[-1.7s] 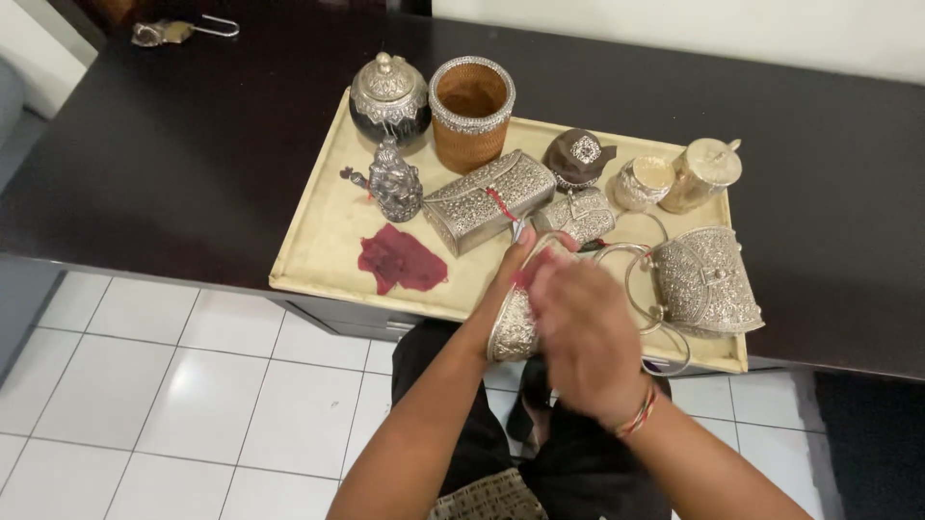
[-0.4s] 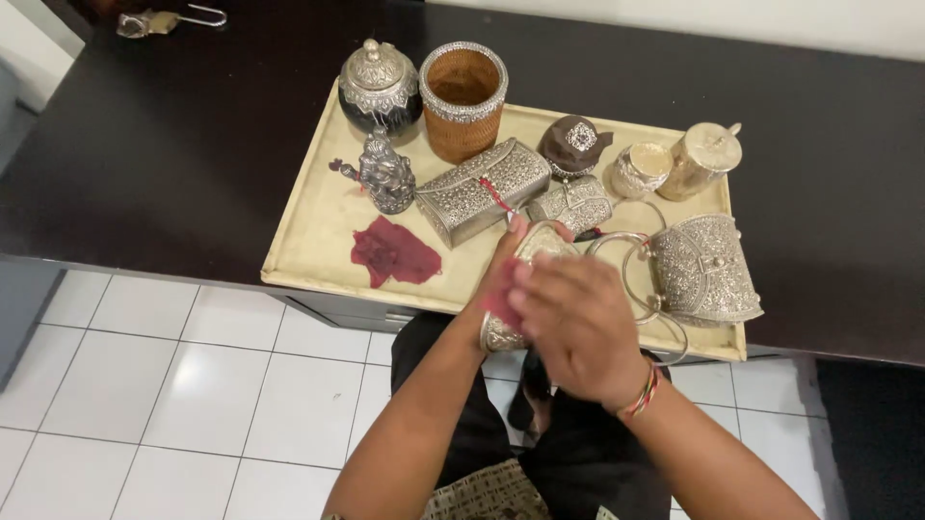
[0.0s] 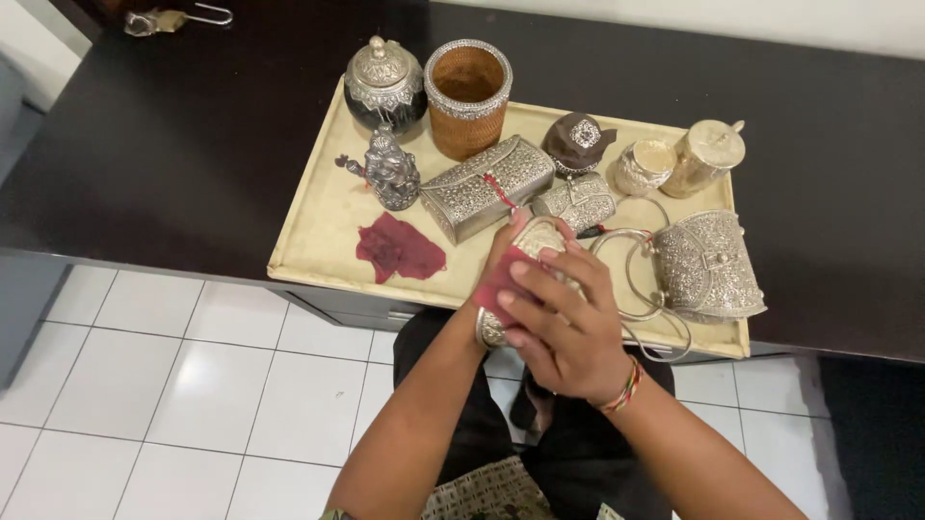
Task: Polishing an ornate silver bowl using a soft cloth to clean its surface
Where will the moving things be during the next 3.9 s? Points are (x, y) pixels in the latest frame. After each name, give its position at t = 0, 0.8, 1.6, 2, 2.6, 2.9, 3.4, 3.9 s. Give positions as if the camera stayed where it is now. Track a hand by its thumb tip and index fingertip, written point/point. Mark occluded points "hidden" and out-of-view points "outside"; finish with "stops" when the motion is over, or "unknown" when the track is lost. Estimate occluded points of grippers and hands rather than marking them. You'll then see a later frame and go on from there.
dark red polishing cloth: (504, 286) (520, 250) (509, 302) (534, 271) (507, 299) (518, 257) (534, 254) (536, 249)
left hand: (519, 215)/(570, 229) (519, 212)/(551, 234) (513, 221)/(558, 240) (520, 211)/(559, 229) (517, 218)/(558, 244) (499, 216)/(555, 227) (502, 216)/(560, 234) (504, 218)/(559, 236)
right hand: (515, 333)/(503, 290) (479, 339)/(522, 245) (499, 349)/(505, 300) (501, 352)/(517, 270) (489, 366)/(494, 303) (477, 355)/(520, 247) (476, 356)/(533, 241) (476, 354)/(534, 231)

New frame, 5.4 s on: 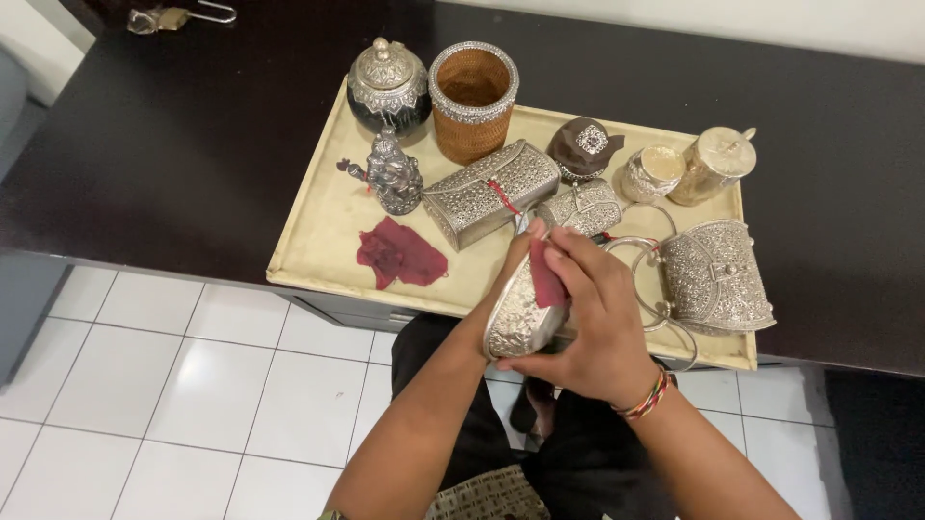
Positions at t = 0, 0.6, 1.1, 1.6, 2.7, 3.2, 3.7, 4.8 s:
dark red polishing cloth: (546, 273) (549, 283) (557, 264) (535, 289) (545, 268) (544, 264) (539, 264) (545, 259)
left hand: (524, 219)/(585, 245) (546, 216)/(593, 247) (538, 228)/(572, 253) (551, 220)/(580, 244) (535, 216)/(566, 247) (539, 216)/(583, 243) (536, 209)/(574, 232) (528, 222)/(566, 236)
right hand: (493, 367)/(545, 257) (489, 356)/(546, 261) (492, 363)/(559, 243) (492, 364)/(512, 297) (495, 371)/(544, 262) (499, 372)/(545, 261) (494, 370)/(541, 261) (497, 369)/(538, 257)

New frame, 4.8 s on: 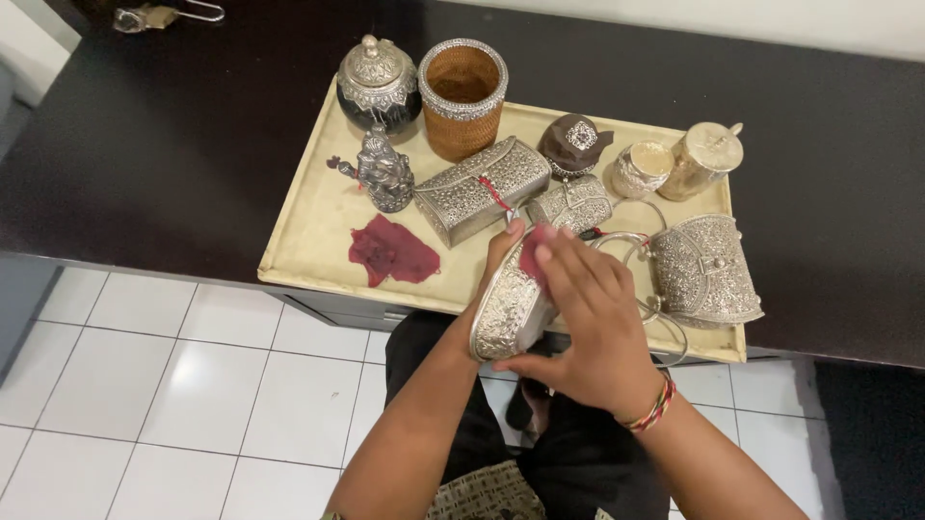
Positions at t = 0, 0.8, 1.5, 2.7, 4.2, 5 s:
dark red polishing cloth: (538, 256) (542, 265) (525, 262) (540, 252) (544, 261) (509, 298)
left hand: (521, 219)/(558, 233) (522, 223)/(574, 246) (525, 220)/(586, 246) (531, 219)/(581, 232) (522, 215)/(558, 244) (515, 210)/(552, 244)
right hand: (491, 366)/(530, 254) (487, 378)/(533, 255) (488, 376)/(521, 271) (493, 369)/(539, 259) (493, 375)/(541, 247) (490, 358)/(495, 311)

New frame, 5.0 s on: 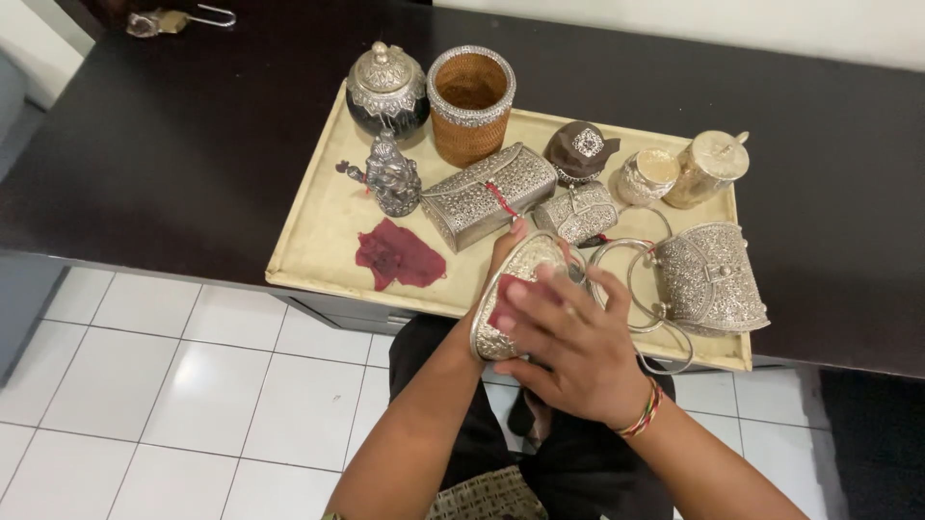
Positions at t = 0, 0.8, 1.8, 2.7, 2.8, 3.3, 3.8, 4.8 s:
ornate oval silver bowl: (522, 296) (513, 293) (519, 290) (527, 296) (520, 299) (525, 296) (524, 299) (545, 301)
dark red polishing cloth: (515, 303) (513, 308) (503, 306) (552, 257) (546, 264) (540, 270) (526, 295) (569, 284)
left hand: (521, 216)/(557, 250) (505, 214)/(550, 246) (521, 223)/(564, 253) (485, 245)/(528, 267) (508, 228)/(561, 254) (523, 218)/(588, 246) (536, 218)/(571, 247) (535, 230)/(574, 220)
right hand: (495, 363)/(501, 316) (497, 355)/(495, 320) (501, 354)/(489, 317) (508, 375)/(541, 234) (502, 372)/(531, 250) (499, 364)/(534, 252) (493, 361)/(510, 279) (517, 381)/(571, 258)

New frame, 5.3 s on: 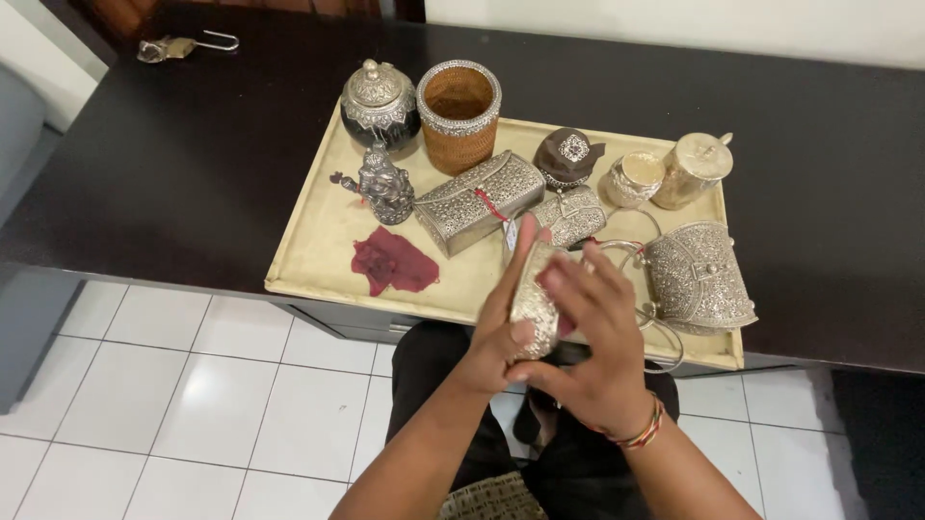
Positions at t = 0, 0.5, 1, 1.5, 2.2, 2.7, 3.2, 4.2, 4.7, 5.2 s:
ornate oval silver bowl: (542, 300) (544, 313) (540, 311) (545, 307) (541, 296) (538, 298) (536, 294) (543, 296) (521, 292) (524, 295)
dark red polishing cloth: (559, 292) (556, 300) (542, 324) (559, 295) (538, 319) (537, 333) (536, 337) (538, 333) (515, 333) (516, 328)
left hand: (537, 341)/(534, 220) (536, 350)/(548, 240) (522, 324)/(543, 240) (528, 307)/(555, 253) (508, 289)/(543, 227) (513, 282)/(540, 228) (525, 278)/(540, 241) (524, 268)/(540, 242) (493, 247)/(523, 246) (495, 253)/(529, 249)
right hand: (506, 379)/(550, 275) (522, 383)/(547, 287) (514, 377)/(541, 292) (521, 378)/(545, 269) (532, 353)/(539, 285) (531, 373)/(530, 301) (538, 394)/(542, 314) (524, 389)/(539, 306) (495, 407)/(511, 320) (497, 388)/(517, 297)

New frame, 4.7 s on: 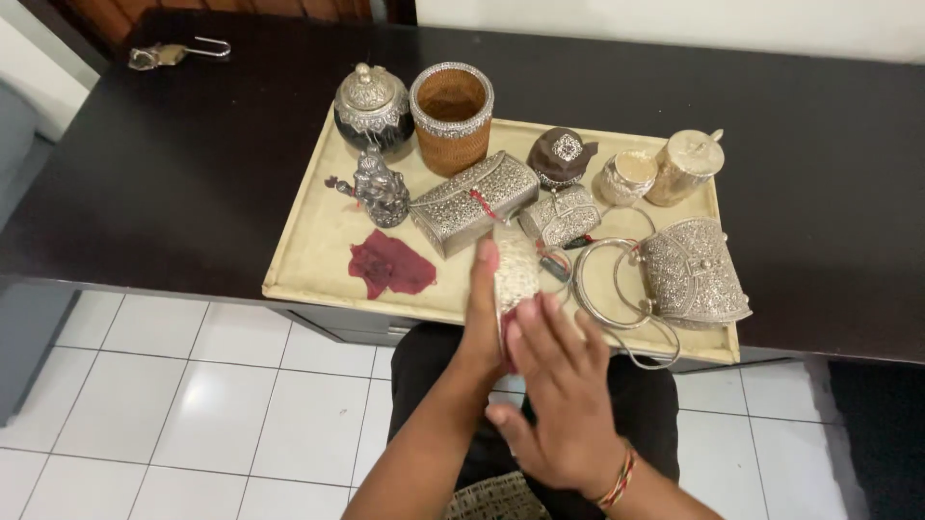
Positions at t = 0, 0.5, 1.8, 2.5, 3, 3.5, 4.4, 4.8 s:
dark red polishing cloth: (515, 334) (515, 329) (524, 331) (515, 321) (527, 334) (521, 344) (519, 319) (514, 310)
left hand: (490, 249)/(520, 247) (493, 255)/(526, 250) (504, 268)/(486, 238) (475, 238)/(538, 262) (458, 251)/(535, 278) (450, 248)/(525, 264) (485, 261)/(538, 255) (476, 261)/(487, 210)
right hand: (496, 407)/(510, 321) (497, 389)/(516, 298) (497, 399)/(523, 322) (510, 387)/(512, 313) (515, 417)/(504, 349) (519, 428)/(507, 369) (513, 361)/(503, 281) (503, 397)/(509, 301)

